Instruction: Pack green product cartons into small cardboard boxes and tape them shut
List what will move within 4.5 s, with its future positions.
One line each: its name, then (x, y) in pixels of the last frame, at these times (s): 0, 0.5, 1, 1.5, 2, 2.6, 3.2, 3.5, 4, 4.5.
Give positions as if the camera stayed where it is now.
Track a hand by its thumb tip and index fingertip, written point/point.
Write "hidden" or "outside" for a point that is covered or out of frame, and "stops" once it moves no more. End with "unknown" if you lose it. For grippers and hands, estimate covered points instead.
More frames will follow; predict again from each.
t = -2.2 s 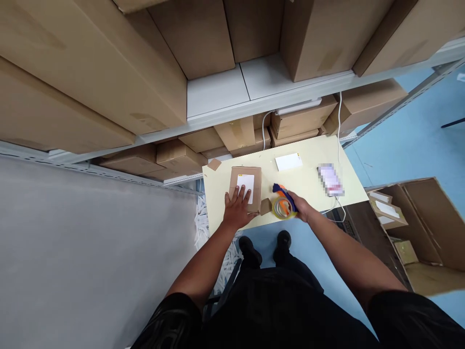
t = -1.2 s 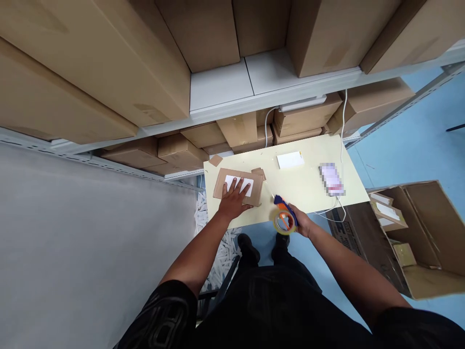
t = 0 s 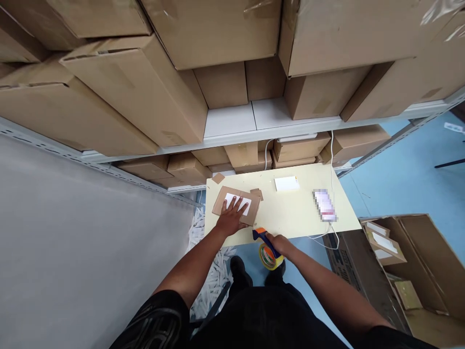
small flat cardboard box: (236, 206) (237, 206) (237, 204) (239, 207) (244, 206) (248, 209) (253, 217) (253, 216) (254, 218) (256, 219)
orange and blue tape dispenser: (269, 248) (265, 262) (299, 233) (262, 131) (246, 117) stops
left hand: (246, 225)/(247, 203) (248, 225)/(247, 202) (248, 226)/(247, 202) (234, 218)/(238, 205) (216, 217)/(214, 206) (228, 225)/(226, 214) (235, 224)/(234, 217) (233, 223)/(234, 220) (231, 209)/(232, 203) (285, 189)/(284, 187)
right hand: (262, 232)/(266, 244) (253, 247)/(266, 256) (303, 219)/(298, 227) (258, 130)/(269, 141) (240, 129)/(250, 122) (260, 214)/(261, 218) (271, 212)/(273, 215) (271, 214)/(270, 213) (277, 219)/(278, 218) (293, 220)/(290, 224)

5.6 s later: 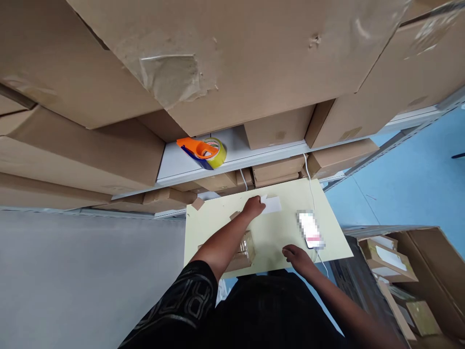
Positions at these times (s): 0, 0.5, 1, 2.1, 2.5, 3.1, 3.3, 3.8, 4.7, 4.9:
white adhesive label: (270, 204) (253, 208) hidden (200, 251) (147, 302) (153, 303) (162, 299) (178, 288) (187, 281) (185, 293)
left hand: (262, 206)/(261, 206) (244, 203)/(244, 207) unknown
right hand: (284, 250)/(282, 254) (263, 213)/(261, 204) (263, 211)/(259, 200) (179, 277)/(190, 265) (126, 330)/(147, 312) (130, 332)/(152, 318) (143, 324)/(159, 312) (161, 313)/(171, 302) (174, 299)/(186, 282) (178, 300)/(190, 272)

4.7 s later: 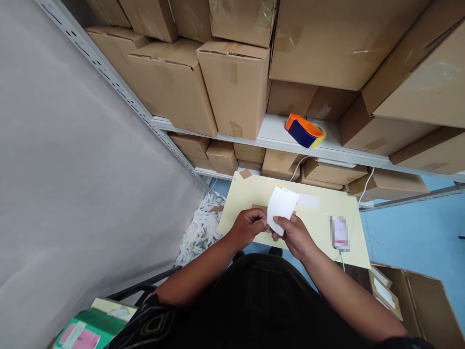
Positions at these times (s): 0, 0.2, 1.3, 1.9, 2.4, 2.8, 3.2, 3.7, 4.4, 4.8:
small flat cardboard box: (263, 217) (263, 217) (263, 217) (263, 217) (263, 217) (263, 217) (263, 217) (268, 218) (269, 217) (272, 219)
white adhesive label: (282, 209) (277, 218) (251, 220) (255, 221) (264, 226) (274, 220) (270, 218) (270, 218) (270, 220) (276, 225)
left hand: (267, 223)/(264, 226) (265, 221)/(263, 224) (187, 234)/(187, 239) (217, 227)/(222, 223) (253, 226)/(255, 228) (263, 220)/(264, 223) (260, 224)/(257, 230) (258, 223)/(260, 217) (255, 228)/(254, 212) (257, 229)/(254, 212)
right hand: (274, 216)/(273, 212) (276, 218)/(284, 205) (264, 216)/(265, 218) (267, 217)/(268, 221) (279, 228)/(281, 230) (288, 225)/(289, 235) (286, 220)/(286, 225) (285, 221)/(286, 213) (288, 229)/(289, 220) (299, 239)/(298, 230)

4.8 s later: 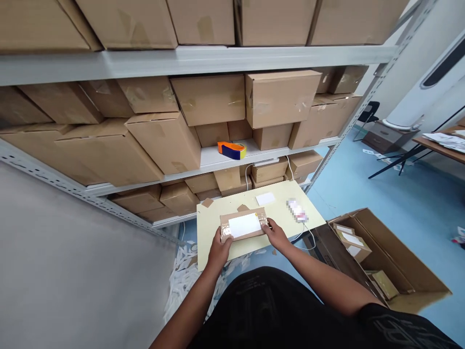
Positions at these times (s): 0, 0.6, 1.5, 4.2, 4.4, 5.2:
small flat cardboard box: (244, 225) (316, 217) (387, 237) hidden hidden hidden
white adhesive label: (244, 225) (340, 216) (410, 225) hidden hidden hidden
left hand: (230, 236)/(223, 225) (329, 221)/(315, 207) (392, 211)/(387, 204) outside outside unknown
right hand: (264, 224)/(263, 219) (365, 220)/(355, 218) (436, 246)/(438, 252) unknown

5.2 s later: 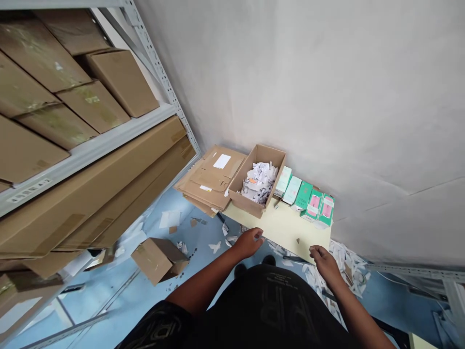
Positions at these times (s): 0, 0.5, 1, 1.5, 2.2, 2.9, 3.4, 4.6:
green product carton: (283, 181) (283, 181) (283, 176) (293, 180) (317, 250) outside outside outside
left hand: (263, 241)/(263, 235) (293, 206)/(287, 195) (285, 190)/(280, 180) (298, 183)/(291, 181) (303, 271)/(311, 249) outside outside outside
right hand: (311, 248)/(309, 251) (311, 225)/(308, 228) (321, 243)/(316, 246) (323, 249)/(318, 252) (321, 256)/(327, 247) outside outside outside

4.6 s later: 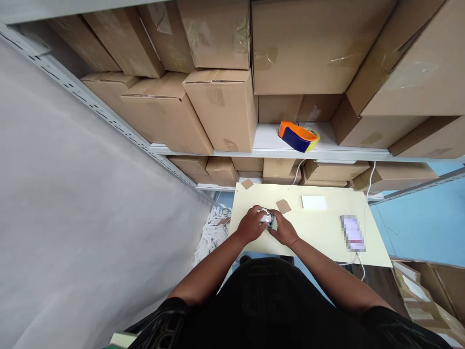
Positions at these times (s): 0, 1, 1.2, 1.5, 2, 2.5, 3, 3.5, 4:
pale blue bottle: hidden hidden hidden (265, 208) (267, 206) (255, 208) (275, 222) (323, 253) (350, 254)
left hand: (266, 224)/(269, 215) (271, 224)/(269, 216) (273, 220)/(267, 210) (260, 213)/(263, 201) (245, 201)/(244, 183) (260, 214)/(257, 200) (275, 220)/(274, 210) (324, 246)/(317, 234) (366, 264)/(343, 240)
right hand: (269, 228)/(269, 212) (270, 226)/(269, 208) (270, 225)/(269, 208) (266, 226)/(268, 204) (292, 202)/(272, 210) (271, 221)/(262, 217) (286, 239)/(271, 235) (338, 274)/(320, 260) (360, 291)/(350, 264)

